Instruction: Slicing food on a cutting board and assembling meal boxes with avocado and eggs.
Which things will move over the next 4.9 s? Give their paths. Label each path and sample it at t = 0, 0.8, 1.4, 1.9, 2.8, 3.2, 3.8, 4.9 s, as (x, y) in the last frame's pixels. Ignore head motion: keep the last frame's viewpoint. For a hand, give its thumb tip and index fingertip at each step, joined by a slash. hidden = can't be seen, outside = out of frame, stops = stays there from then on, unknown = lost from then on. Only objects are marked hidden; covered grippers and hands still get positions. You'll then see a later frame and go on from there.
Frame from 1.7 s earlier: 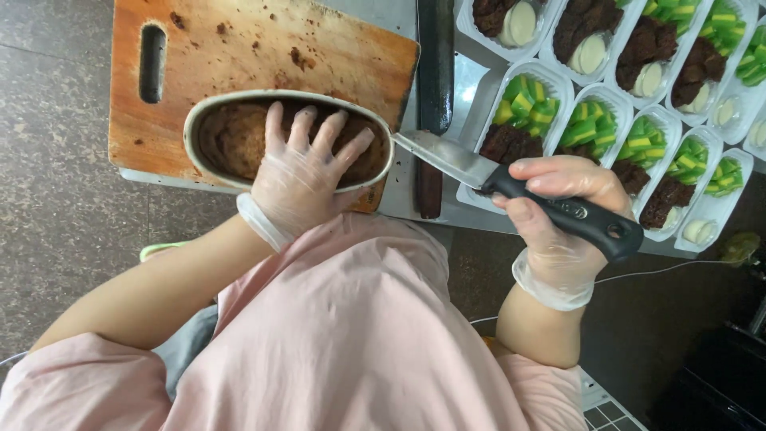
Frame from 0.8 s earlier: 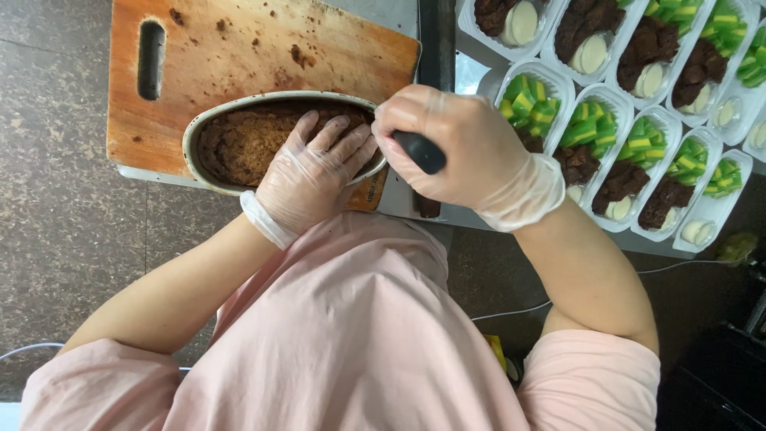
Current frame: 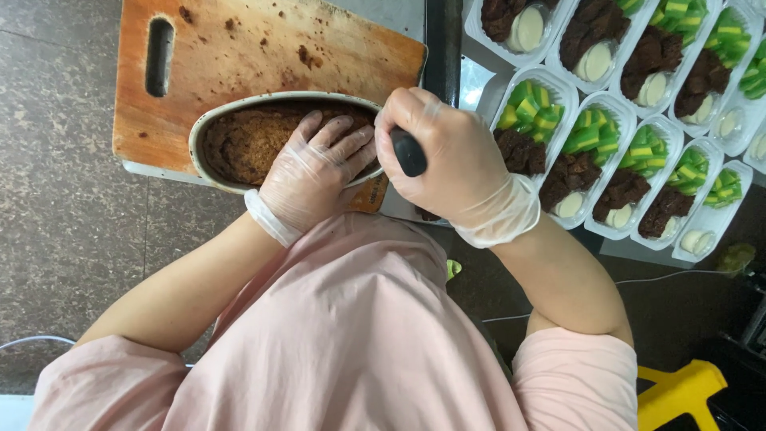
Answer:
oval metal tin with brown cake: (291, 144) (302, 146) (344, 157) stops
small knife with black handle: (394, 136) (485, 172) (492, 137) (400, 109) (393, 110) (403, 132) (405, 141) (404, 185)
left hand: (359, 188)/(376, 146) (322, 121)/(308, 88) (366, 159)/(375, 114) (373, 157)/(373, 113) (369, 157)/(367, 120) (367, 152)/(362, 123) (362, 148)/(359, 123) (360, 127)/(368, 109)
right hand: (379, 134)/(390, 131) (479, 169)/(493, 166) (496, 144)/(518, 129) (382, 123)/(393, 114) (378, 115)/(376, 106) (385, 130)/(384, 115) (387, 142)/(391, 134) (391, 197)/(411, 192)

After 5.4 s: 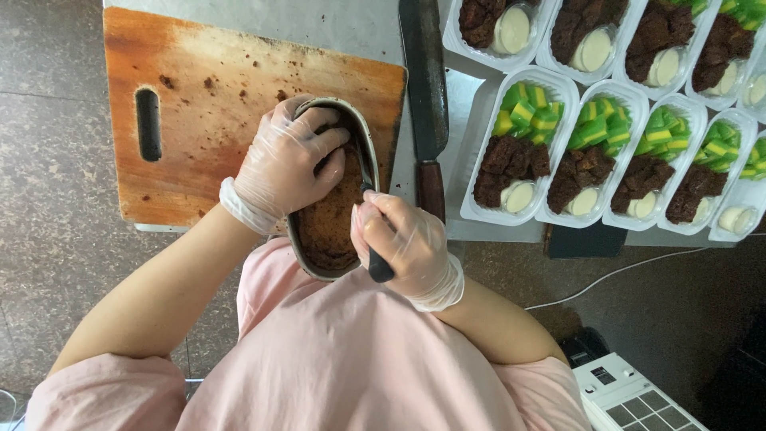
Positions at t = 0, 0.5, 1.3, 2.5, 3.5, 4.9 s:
oval metal tin with brown cake: (333, 189) (334, 189) (337, 177) (327, 168) (326, 164) (321, 182)
small knife with black handle: (369, 201) (400, 187) (460, 218) (398, 213) (389, 176) (375, 194)
left hand: (338, 153)/(347, 133) (336, 154)/(345, 135) (361, 186)/(363, 159) (351, 183)/(345, 154) (335, 183)/(344, 152) (284, 133)/(279, 99)
right hand: (357, 210)/(366, 211) (410, 188)/(420, 188) (465, 231)/(484, 233) (392, 227)/(403, 221) (396, 186)/(406, 183) (373, 214)/(377, 201)

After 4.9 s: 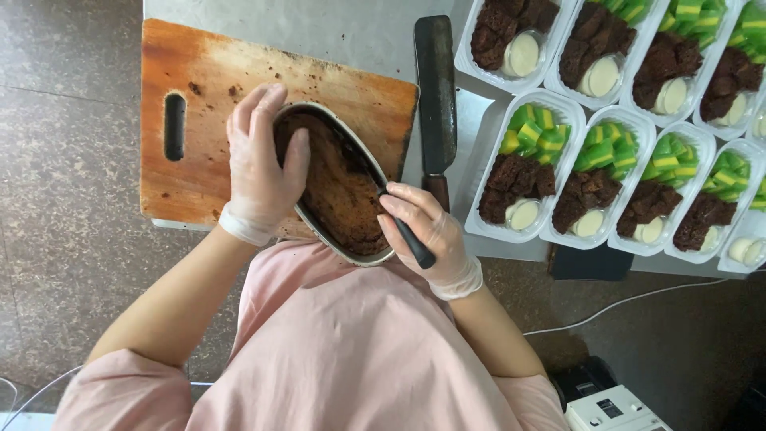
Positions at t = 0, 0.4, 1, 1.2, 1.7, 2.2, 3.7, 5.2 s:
oval metal tin with brown cake: (334, 183) (333, 189) (337, 193) (331, 196) (338, 188) (336, 187) (327, 207) (331, 194)
small knife with black handle: (384, 198) (374, 178) (380, 178) (364, 217) (394, 205) (384, 166) (464, 186) (406, 239)
left hand: (302, 136)/(299, 105) (279, 121)/(289, 104) (289, 115)/(301, 99) (316, 114)/(331, 98) (336, 163)/(342, 136) (341, 165)/(339, 141) (357, 171)/(365, 140) (343, 212)/(342, 184)
right hand: (381, 217)/(386, 203) (378, 189)/(378, 185) (385, 188)/(384, 185) (355, 234)/(355, 219) (393, 223)/(399, 208) (387, 179)/(387, 170) (462, 202)/(472, 194) (412, 255)/(420, 246)

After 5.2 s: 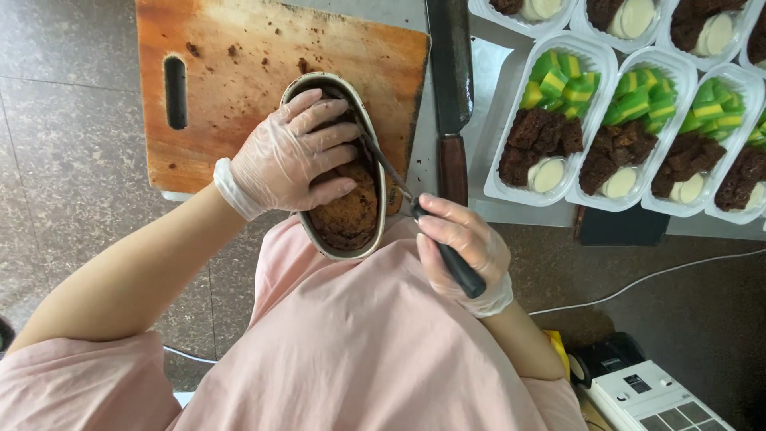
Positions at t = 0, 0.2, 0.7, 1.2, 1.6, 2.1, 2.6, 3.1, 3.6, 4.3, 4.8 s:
oval metal tin with brown cake: (336, 165) (338, 164) (336, 161) (336, 162) (326, 147) (322, 143) (322, 139) (314, 143) stops
small knife with black handle: (415, 210) (398, 213) (392, 178) (389, 177) (431, 166) (513, 181) (439, 204) (416, 208) (436, 162) (418, 196) (429, 171)
left hand: (350, 185)/(348, 155) (351, 184)/(348, 155) (352, 183)/(345, 151) (349, 180)/(343, 154) (340, 165)/(331, 125) (392, 195)/(378, 136) (389, 183)/(374, 151) (386, 175)/(369, 138) (383, 171)/(365, 148) (383, 172)/(379, 140) (381, 173)/(377, 139)
right hand: (422, 227)/(431, 216) (395, 232)/(398, 219) (398, 191)/(402, 187) (384, 196)/(389, 194) (434, 183)/(447, 178) (534, 222)/(559, 186) (426, 234)/(451, 211) (396, 225)/(417, 213) (441, 168)/(452, 155) (405, 217)/(418, 202) (434, 181)/(445, 171)

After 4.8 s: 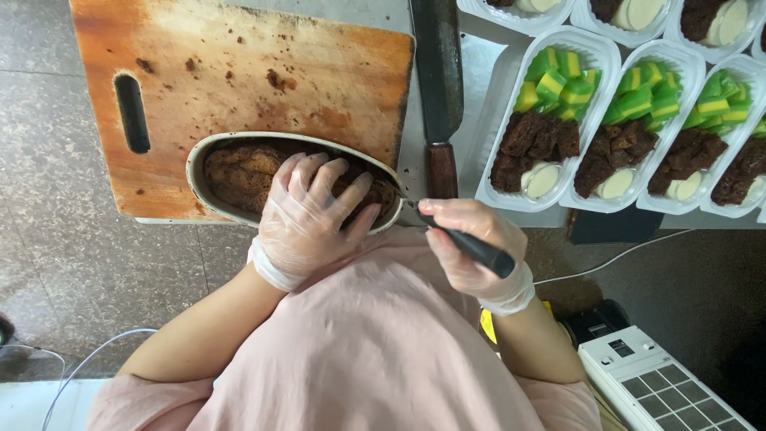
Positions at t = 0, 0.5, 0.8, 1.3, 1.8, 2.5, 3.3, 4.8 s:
oval metal tin with brown cake: (296, 183) (294, 180) (293, 182) (291, 182) (294, 190) (328, 175) (322, 169) (323, 171)
small knife with black handle: (425, 215) (420, 229) (417, 224) (420, 187) (517, 256) (484, 245) (478, 257) (428, 202)
left hand: (372, 210)/(366, 175) (370, 208)/(363, 175) (369, 208)/(364, 175) (366, 208)/(359, 179) (347, 159)/(347, 122) (290, 177)/(254, 183) (376, 214)/(360, 160) (362, 224)/(359, 174)
right hand: (430, 227)/(442, 217) (414, 248)/(434, 239) (411, 236)/(428, 227) (439, 203)/(443, 190) (545, 296)/(571, 264) (497, 273)/(524, 258) (487, 266)/(506, 268) (437, 210)/(451, 210)

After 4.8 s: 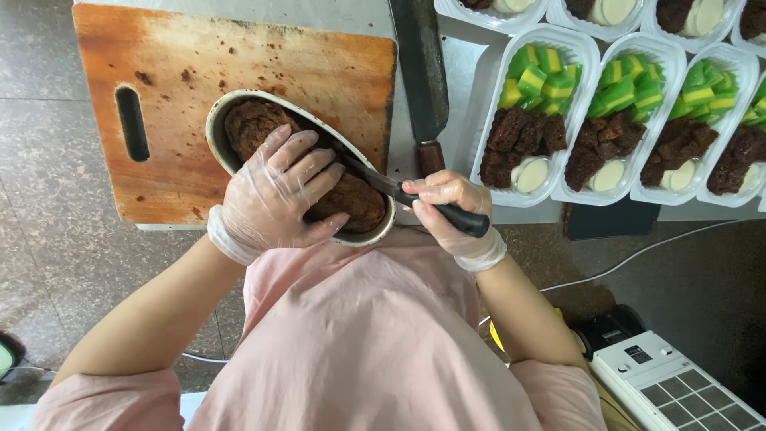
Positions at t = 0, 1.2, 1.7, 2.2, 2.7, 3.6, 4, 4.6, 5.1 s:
oval metal tin with brown cake: (302, 168) (298, 170) (302, 175) (301, 175) (300, 180) (302, 182) (300, 184) (302, 191) (298, 203)
small knife with black handle: (405, 194) (386, 193) (380, 183) (378, 188) (368, 175) (377, 186) (369, 188) (361, 175) (378, 234)
left hand: (342, 218)/(336, 169) (329, 213)/(332, 168) (297, 199)/(319, 164) (292, 192)/(313, 153) (291, 202)/(313, 171) (287, 202)/(310, 176) (283, 203)/(305, 176) (267, 203)/(298, 181) (257, 189)/(242, 145)
right hand: (414, 201)/(426, 200) (387, 203)/(400, 205) (380, 189)/(396, 192) (378, 199)/(393, 200) (370, 183)/(384, 184) (382, 193)/(396, 196) (372, 197)/(387, 202) (368, 179)/(385, 180) (376, 243)/(392, 248)

